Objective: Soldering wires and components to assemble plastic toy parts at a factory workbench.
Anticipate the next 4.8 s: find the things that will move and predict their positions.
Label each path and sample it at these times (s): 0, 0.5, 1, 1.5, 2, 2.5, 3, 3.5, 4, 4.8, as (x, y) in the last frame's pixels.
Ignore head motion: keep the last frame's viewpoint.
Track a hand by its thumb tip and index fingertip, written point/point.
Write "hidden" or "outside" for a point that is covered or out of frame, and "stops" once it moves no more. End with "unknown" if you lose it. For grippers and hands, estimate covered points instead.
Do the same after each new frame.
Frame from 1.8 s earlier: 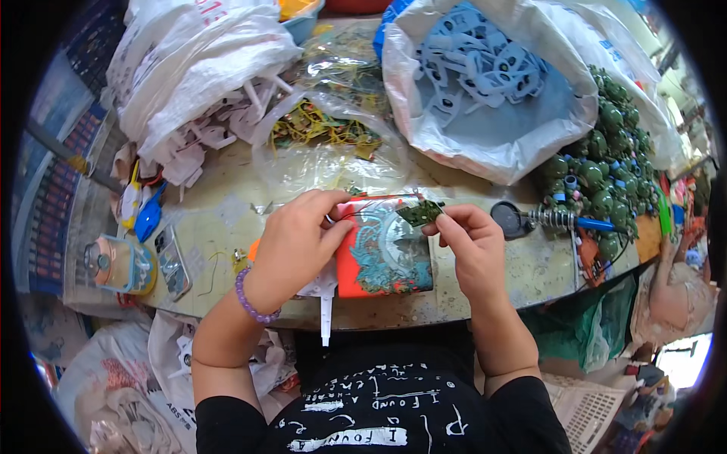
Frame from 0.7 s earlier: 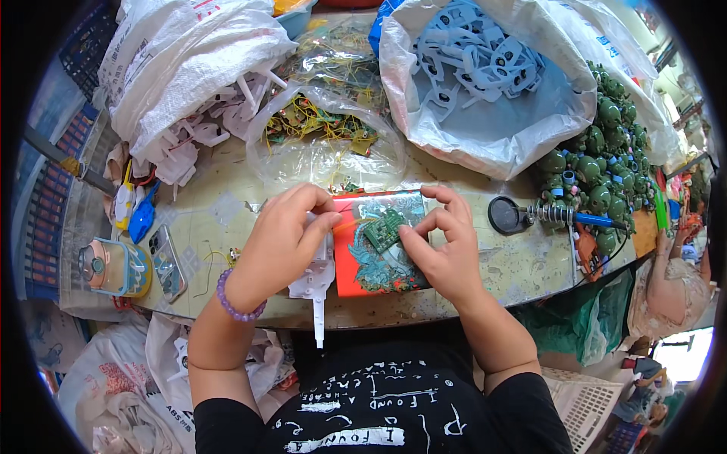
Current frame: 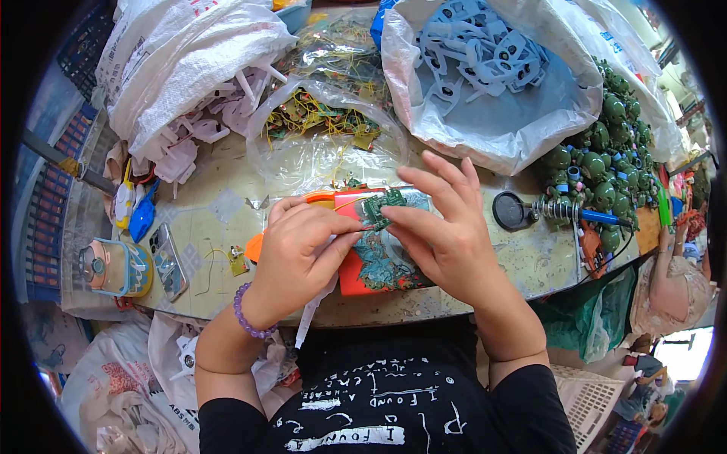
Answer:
white toy back shell with red wires: (320, 288) (300, 304) (318, 282) (317, 288) (313, 292) (309, 293) (310, 295) (308, 297) stops
blue-handled soldering iron: (593, 216) (593, 216) (593, 216) (603, 220) (619, 234) (620, 292) (465, 303) (440, 308) (433, 308) (468, 292)
right hand: (401, 230)/(390, 207) (423, 265)/(422, 255) (596, 231)/(597, 222) (617, 213)/(610, 213) (641, 235)/(634, 230) (646, 333)/(634, 313) (508, 381)/(512, 336) (448, 380)/(468, 342) (441, 378)/(459, 343) (476, 374)/(500, 335)

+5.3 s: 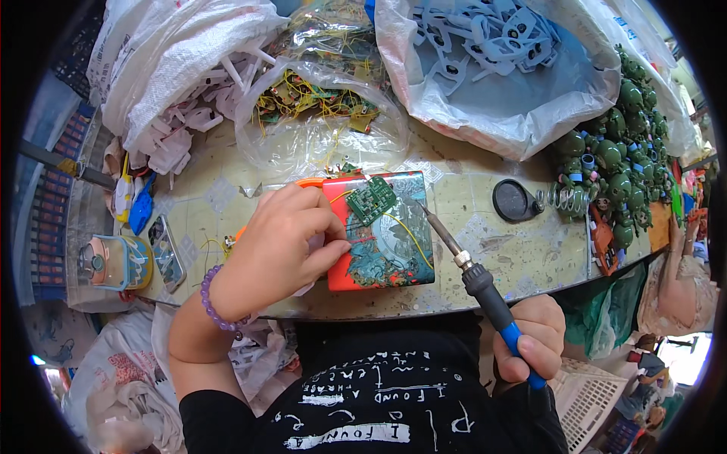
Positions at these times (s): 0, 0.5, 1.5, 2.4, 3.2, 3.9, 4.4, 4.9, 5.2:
green circuit board with yellow wires: (371, 200) (374, 204) (351, 234) (348, 240) (351, 240) (350, 238) (353, 239) (343, 239) (347, 238)
white toy back shell with red wires: (304, 286) (307, 289) (307, 213) (302, 264) (302, 267) (303, 265) (306, 265) (296, 272) (297, 280)
blue-handled soldering iron: (493, 304) (502, 290) (485, 286) (450, 335) (433, 337) (435, 342) (548, 291) (633, 229) (601, 200)
left hand: (334, 249)/(328, 240) (326, 239)/(339, 226) (332, 259)/(339, 248) (325, 267)/(317, 264) (324, 271)/(318, 268) (324, 270)/(318, 268) (329, 267)/(322, 265) (315, 262)/(313, 256) (319, 262)/(318, 254)
right hand: (499, 382)/(523, 345) (522, 368)/(534, 322) (517, 354)/(527, 307) (472, 398)/(487, 359) (445, 402)/(461, 367) (443, 406)/(460, 376) (577, 354)/(578, 316) (668, 231)/(658, 231) (611, 182)/(601, 190)

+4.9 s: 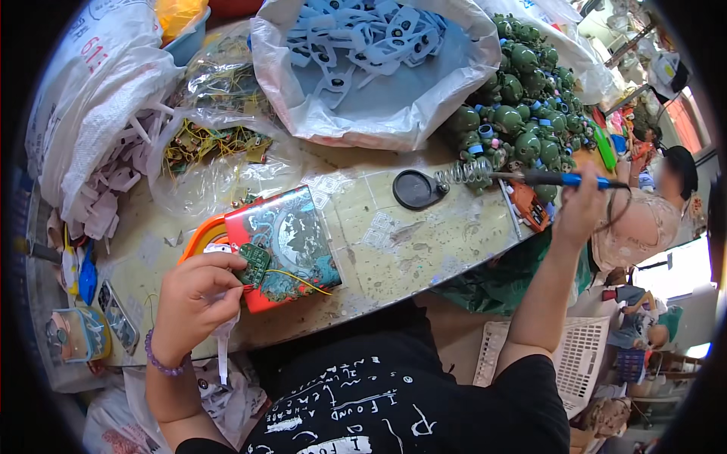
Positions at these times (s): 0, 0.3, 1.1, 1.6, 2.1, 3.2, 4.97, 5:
green circuit board with yellow wires: (253, 264) (256, 262) (261, 264) (254, 259) (202, 237) (193, 247) hidden hidden
white toy back shell with red wires: (220, 304) (223, 312) (228, 321) (224, 322) (212, 299) stops
blue-handled soldering iron: (551, 178) (503, 160) (502, 166) stops
white toy front shell with speaker: hidden hidden hidden (345, 79) (280, 249) (287, 249) (257, 215) (259, 223)
left hand: (235, 292)/(231, 286) (237, 291)/(235, 284) (251, 296)/(249, 282) (242, 289)/(238, 280) (197, 272)/(194, 263) (216, 272)/(177, 230) (208, 227)/(207, 219) (207, 227)/(207, 218)
right hand: (590, 167)/(579, 171) (513, 141)/(504, 152) (342, 96)/(340, 94) (326, 40)/(327, 41) (211, 224)/(241, 211) (224, 237)/(217, 223) (273, 252)/(277, 235) (282, 260)/(283, 245)

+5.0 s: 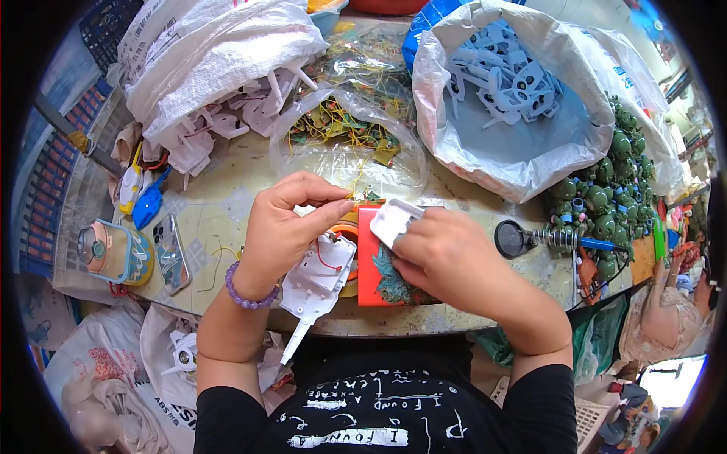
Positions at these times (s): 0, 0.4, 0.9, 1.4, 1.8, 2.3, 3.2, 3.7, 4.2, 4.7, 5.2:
white toy back shell with red wires: (317, 276) (318, 286) (313, 294) (310, 294) (315, 299) (314, 303) (317, 305) (317, 306) (318, 306) (320, 292) (314, 315)
blue-handled soldering iron: (591, 243) (591, 243) (591, 243) (609, 244) (556, 310) (496, 308) (475, 300) (472, 299) (500, 311) (522, 296) (519, 294)
white toy front shell with speaker: (396, 225) (400, 257) (394, 258) (394, 258) (401, 258) (395, 260) stops
left hand: (343, 210)/(345, 201) (352, 241)/(362, 228) (361, 253)/(367, 245) (355, 253)/(357, 245) (381, 247)/(378, 243) (374, 251)/(375, 246) (376, 250)/(376, 249) (377, 251)/(377, 249) (376, 252)/(376, 249) (374, 234)/(378, 229) (376, 249)/(377, 246)
right hand: (402, 264)/(409, 252) (442, 283)/(434, 270) (559, 260)/(565, 263) (632, 245)/(625, 239) (583, 341)/(575, 318) (513, 355)/(515, 327) (490, 351)/(496, 320) (487, 357)/(492, 324) (522, 349)/(521, 329) (548, 317)/(540, 309) (532, 333)/(529, 311)

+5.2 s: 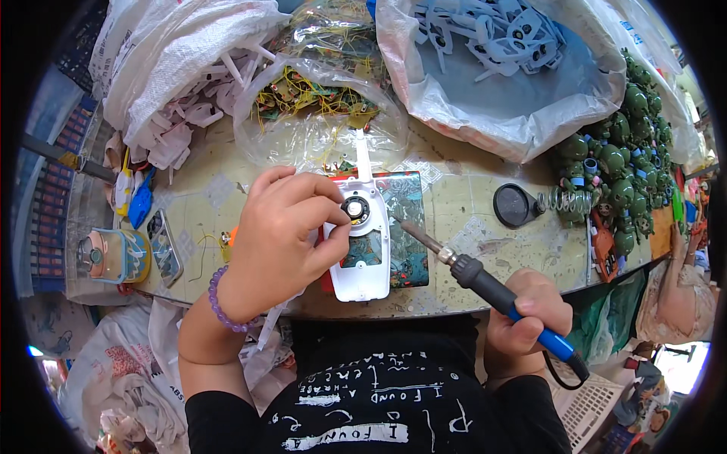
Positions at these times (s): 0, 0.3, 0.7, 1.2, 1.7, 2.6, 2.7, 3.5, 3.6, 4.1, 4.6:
white toy back shell with red wires: (284, 300) (275, 314) (274, 318) (274, 320) (275, 321) (282, 307) (283, 307) (292, 252) (292, 252) (292, 252) (287, 232)
blue-handled soldering iron: (494, 292) (463, 294) (448, 289) (454, 281) (548, 271) (606, 204) (608, 212) stops
white toy front shell with speaker: (360, 236) (363, 237) (363, 236) (364, 238) (366, 237) (364, 238) (369, 233) (380, 205) (382, 204) (371, 209) (307, 253)
left hand: (339, 226)/(338, 223) (341, 228)/(338, 228) (342, 230)/(340, 229) (343, 232)/(341, 232) (349, 228)/(343, 229) (340, 225)/(337, 225) (346, 224)/(343, 223) (245, 251)/(247, 245) (256, 227)/(260, 208) (265, 229)/(271, 216) (268, 292)/(272, 284)
right hand: (522, 333)/(524, 301) (478, 346)/(489, 306) (467, 341)/(477, 303) (460, 317)/(471, 293) (562, 295)/(562, 276) (596, 192)/(595, 198) (583, 216)/(583, 224) (337, 143)/(343, 124) (334, 142)/(340, 124) (309, 138)/(314, 121) (295, 354)/(274, 348)

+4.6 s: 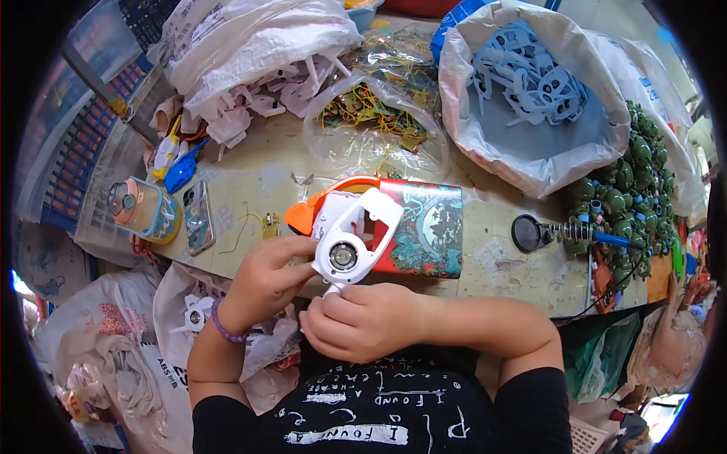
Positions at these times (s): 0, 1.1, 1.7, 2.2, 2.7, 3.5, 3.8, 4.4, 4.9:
white toy back shell with red wires: (334, 221) (182, 301) hidden hidden hidden hidden hidden hidden hidden
white toy front shell with speaker: (357, 238) (174, 293) hidden hidden hidden hidden hidden hidden hidden
white woven sack with red numbers: (256, 45) (256, 45) (256, 45) (256, 31) (240, 21) (231, 52) stops
white toy back shell with red wires: hidden hidden hidden hidden hidden (239, 213) (286, 214) (356, 239) (352, 225)
left hand: (306, 272)/(313, 264) (191, 306)/(208, 300) (260, 184)/(261, 182) (228, 120)/(202, 117) (152, 88)/(157, 87) (236, 218)/(248, 194) (262, 216)/(272, 185) (343, 258)/(345, 193) (339, 226)/(335, 179)
right hand: (329, 327)/(313, 316) (364, 340)/(357, 333) (387, 329)/(385, 321) (410, 321)/(410, 311) (412, 313)/(410, 306) (420, 317)/(421, 308) (420, 312)/(423, 300) (383, 281)/(378, 228) (387, 220)/(345, 198)

